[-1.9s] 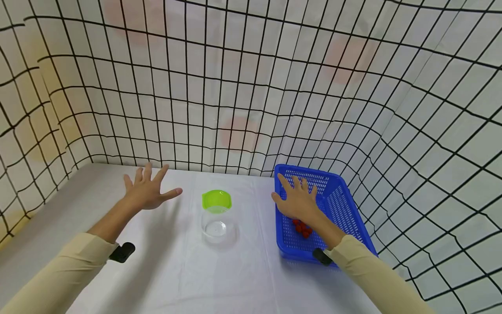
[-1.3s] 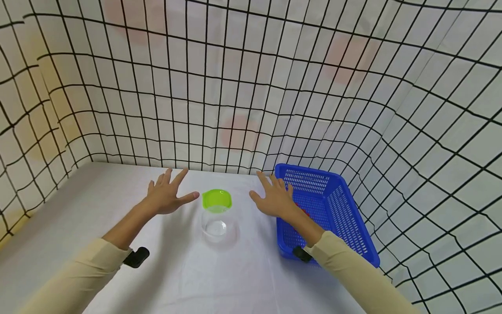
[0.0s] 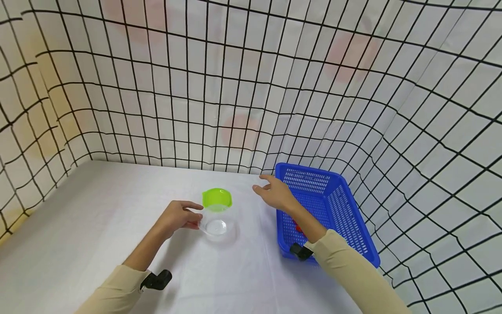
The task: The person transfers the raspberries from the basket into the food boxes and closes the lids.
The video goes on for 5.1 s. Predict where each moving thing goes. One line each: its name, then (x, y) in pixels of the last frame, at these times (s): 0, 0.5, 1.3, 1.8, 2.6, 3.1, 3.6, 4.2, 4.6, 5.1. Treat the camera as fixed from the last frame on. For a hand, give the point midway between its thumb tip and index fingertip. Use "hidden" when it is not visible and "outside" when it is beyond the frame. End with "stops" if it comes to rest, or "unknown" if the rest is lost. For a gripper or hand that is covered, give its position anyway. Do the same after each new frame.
right hand: (260, 181) (280, 175) (308, 185) (320, 202) (324, 214) (319, 217) (316, 218) (314, 220) (316, 219) (319, 212)

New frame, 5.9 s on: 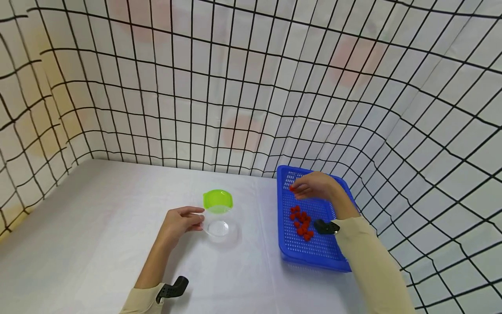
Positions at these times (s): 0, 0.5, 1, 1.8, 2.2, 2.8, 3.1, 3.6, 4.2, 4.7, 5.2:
red raspberry: (292, 188) (262, 185) (236, 197) (222, 213) (222, 212) (222, 213) (221, 214) (211, 224) stops
right hand: (295, 186) (265, 184) (240, 195) (225, 211) (225, 211) (224, 212) (224, 213) (224, 213) (227, 208) (250, 193) (274, 191)

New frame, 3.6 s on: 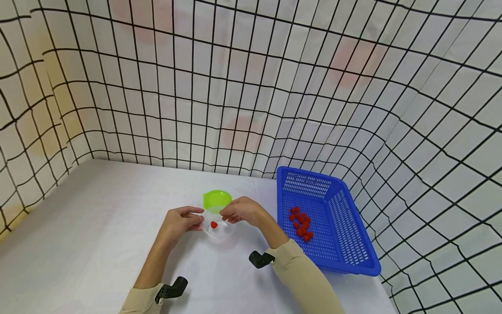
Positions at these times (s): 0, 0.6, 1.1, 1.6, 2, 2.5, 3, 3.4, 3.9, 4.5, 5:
red raspberry: (310, 235) (310, 235) (310, 235) (310, 235) (310, 235) (310, 235) (310, 235) (310, 235) (310, 234) (309, 219) (295, 204)
right hand: (224, 214) (227, 208) (250, 194) (274, 192) (295, 197) (311, 213) (317, 226) (315, 231) (313, 233) (312, 217) (298, 202)

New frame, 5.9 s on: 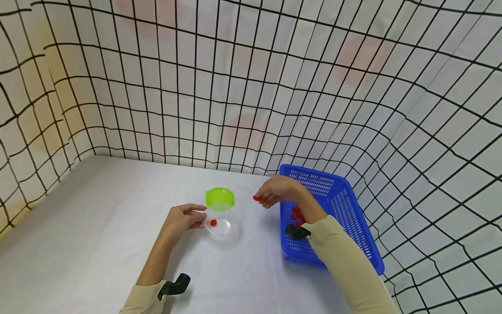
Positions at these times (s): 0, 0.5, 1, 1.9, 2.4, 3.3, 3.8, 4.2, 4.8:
red raspberry: (256, 198) (236, 206) (226, 207) (224, 207) (230, 228) stops
right hand: (259, 197) (239, 205) (229, 206) (227, 207) (228, 207) (230, 204) (251, 190) (276, 189) (303, 203)

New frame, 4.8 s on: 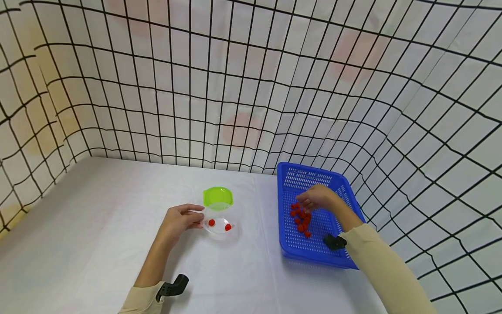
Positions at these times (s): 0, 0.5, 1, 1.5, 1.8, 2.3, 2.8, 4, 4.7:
red raspberry: (307, 235) (307, 235) (307, 235) (307, 235) (308, 235) (313, 232) (301, 206) (230, 202) (222, 206)
right hand: (300, 201) (313, 216) (314, 226) (311, 232) (311, 232) (315, 228) (303, 202) (233, 200) (225, 204)

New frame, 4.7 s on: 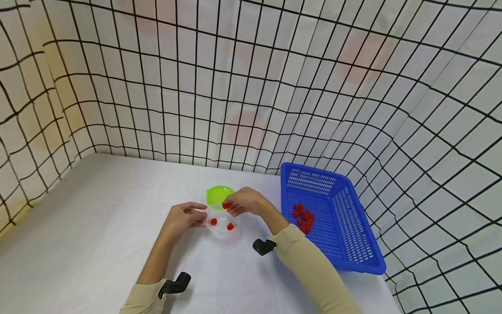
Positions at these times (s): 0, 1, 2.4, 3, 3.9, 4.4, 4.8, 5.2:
red raspberry: (225, 205) (219, 218) stops
right hand: (228, 204) (228, 203) (256, 184) (292, 186) (316, 200) (322, 209) (319, 211) (314, 214)

